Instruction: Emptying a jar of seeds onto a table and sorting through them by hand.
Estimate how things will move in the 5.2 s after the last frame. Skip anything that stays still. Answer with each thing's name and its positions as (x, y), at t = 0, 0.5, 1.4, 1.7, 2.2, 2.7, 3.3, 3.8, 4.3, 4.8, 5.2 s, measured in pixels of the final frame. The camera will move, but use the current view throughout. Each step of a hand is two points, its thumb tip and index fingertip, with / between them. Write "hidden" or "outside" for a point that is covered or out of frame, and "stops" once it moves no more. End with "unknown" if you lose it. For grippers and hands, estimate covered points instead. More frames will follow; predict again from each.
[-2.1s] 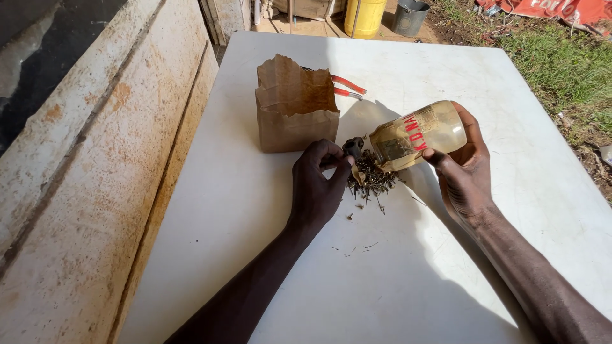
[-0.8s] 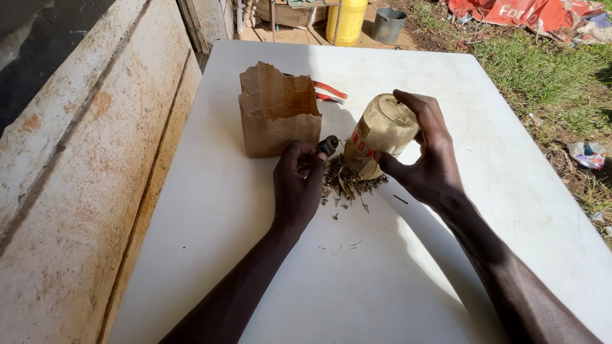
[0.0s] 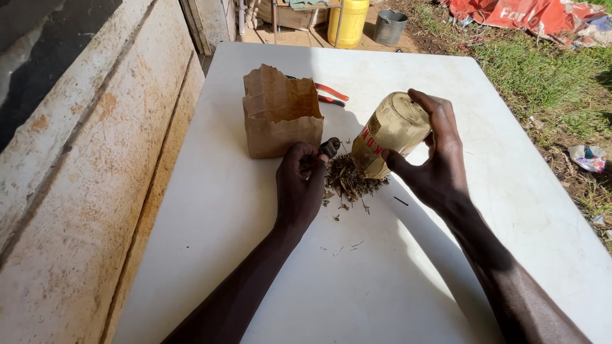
translucent plastic jar with red lettering: (390, 134) (392, 131) (401, 120) (398, 125) (407, 116) (398, 130) (397, 139) (401, 135) (409, 131) (407, 135) (417, 125)
right hand: (387, 154)/(411, 88) (390, 152)/(415, 88) (397, 141)/(433, 75) (396, 144)/(426, 79) (400, 139)/(441, 73) (405, 159)/(417, 82) (411, 165)/(412, 97) (399, 160)/(419, 90) (424, 157)/(432, 88) (422, 159)/(429, 91) (429, 148)/(447, 80)

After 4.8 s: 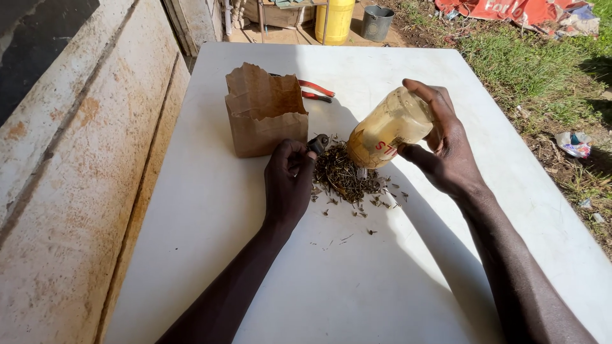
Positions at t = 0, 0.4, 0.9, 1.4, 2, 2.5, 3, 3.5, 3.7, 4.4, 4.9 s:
translucent plastic jar with red lettering: (389, 127) (398, 117) (389, 127) (389, 119) (367, 116) (375, 114) (380, 108) (386, 106) (390, 113) stops
left hand: (312, 152)/(306, 155) (313, 152)/(307, 155) (313, 152)/(308, 154) (313, 153)/(307, 154) (310, 155)/(308, 157) (312, 153)/(307, 153) (311, 161)/(307, 158) (318, 160)/(310, 143) (337, 165)/(336, 141) (361, 139)/(344, 116) (354, 136)/(353, 119)
right hand: (405, 150)/(409, 83) (411, 139)/(425, 70) (398, 149)/(406, 77) (392, 140)/(412, 70) (369, 122)/(380, 71) (375, 120)/(395, 70) (385, 110)/(404, 67) (405, 99)/(406, 70) (418, 104)/(400, 98) (417, 108)/(399, 103) (414, 116)/(406, 89)

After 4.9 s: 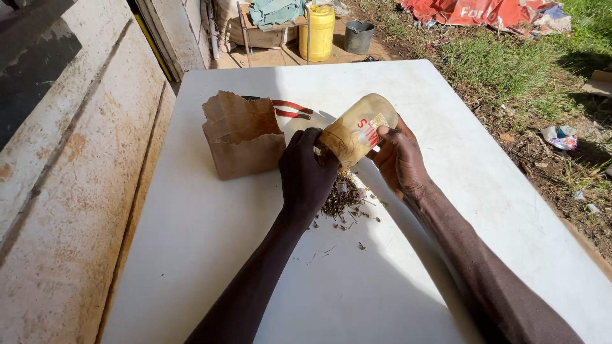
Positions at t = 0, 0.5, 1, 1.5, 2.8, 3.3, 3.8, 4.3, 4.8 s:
translucent plastic jar with red lettering: (359, 130) (363, 129) (360, 131) (357, 136) (356, 134) (351, 134) (344, 132) stops
left hand: (327, 153)/(324, 137) (316, 154)/(321, 129) (325, 160)/(319, 138) (318, 159)/(317, 145) (313, 161)/(322, 140) (316, 164)/(321, 142) (313, 168)/(313, 136) (313, 164)/(300, 122) (311, 169)/(307, 123)
right hand: (380, 131)/(372, 106) (387, 129)/(377, 108) (384, 145)/(378, 95) (376, 129)/(378, 102) (384, 147)/(380, 90) (348, 149)/(369, 93) (338, 156)/(365, 93) (341, 151)/(380, 89) (340, 155)/(376, 92)

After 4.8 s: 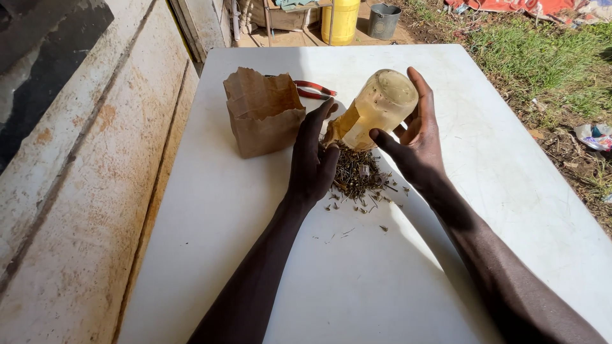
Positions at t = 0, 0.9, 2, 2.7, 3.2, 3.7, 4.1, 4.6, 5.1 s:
translucent plastic jar with red lettering: (376, 110) (392, 101) (382, 110) (383, 114) (374, 117) (383, 119) (384, 118) (387, 113) (388, 109)
left hand: (336, 149)/(336, 101) (332, 143)/(328, 99) (352, 147)/(354, 149) (337, 145)/(338, 137) (340, 146)/(338, 138) (341, 142)/(336, 131) (338, 144)/(333, 140) (347, 142)/(343, 128) (345, 139)/(341, 124)
right hand: (368, 136)/(411, 71) (399, 108)/(425, 72) (400, 106)/(394, 85) (401, 134)/(406, 70) (398, 131)/(396, 74) (399, 128)/(406, 83) (406, 131)/(412, 70) (409, 125)/(410, 73) (410, 124)/(413, 67)

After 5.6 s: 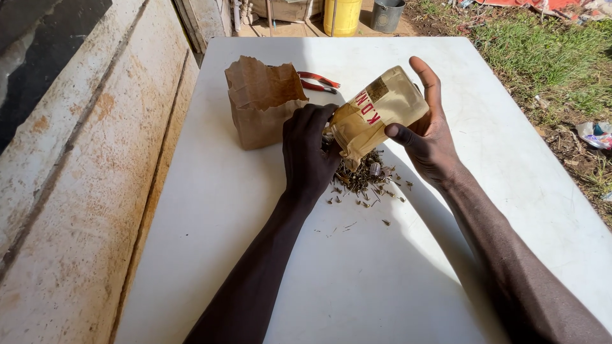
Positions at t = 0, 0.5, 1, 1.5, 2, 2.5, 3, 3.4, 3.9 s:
translucent plastic jar with red lettering: (379, 113) (382, 115) (389, 109) (382, 108) (386, 98) (395, 97) (399, 96) (389, 99) (355, 86)
left hand: (340, 147)/(335, 106) (345, 148)/(344, 82) (350, 138)/(344, 88) (345, 136)/(345, 111) (337, 127)/(352, 93) (329, 141)/(342, 79) (336, 150)/(342, 83) (373, 150)/(347, 88) (359, 132)/(327, 90)
right hand: (386, 128)/(413, 59) (392, 128)/(404, 71) (408, 117)/(414, 67) (407, 122)/(405, 71) (393, 117)/(411, 64) (394, 124)/(405, 79) (395, 128)/(407, 79) (386, 138)/(393, 83) (409, 119)/(395, 59)

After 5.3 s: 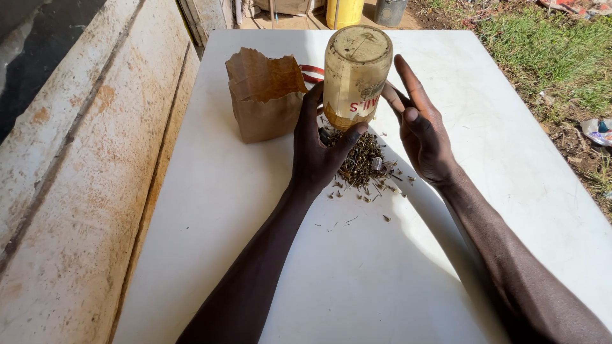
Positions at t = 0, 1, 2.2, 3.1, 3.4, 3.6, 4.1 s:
translucent plastic jar with red lettering: (355, 77) (347, 92) (350, 81) (391, 95) (391, 92) (380, 73) (372, 87)
left hand: (362, 127)/(328, 80) (325, 92)/(309, 65) (332, 128)/(334, 90) (334, 115)/(354, 88) (340, 118)/(344, 88) (340, 115)/(336, 96) (344, 111)/(336, 95)
right hand: (411, 112)/(400, 59) (386, 114)/(379, 101) (380, 118)/(371, 111) (382, 114)/(378, 105) (383, 117)/(381, 109) (391, 112)/(386, 111) (396, 107)/(388, 112)

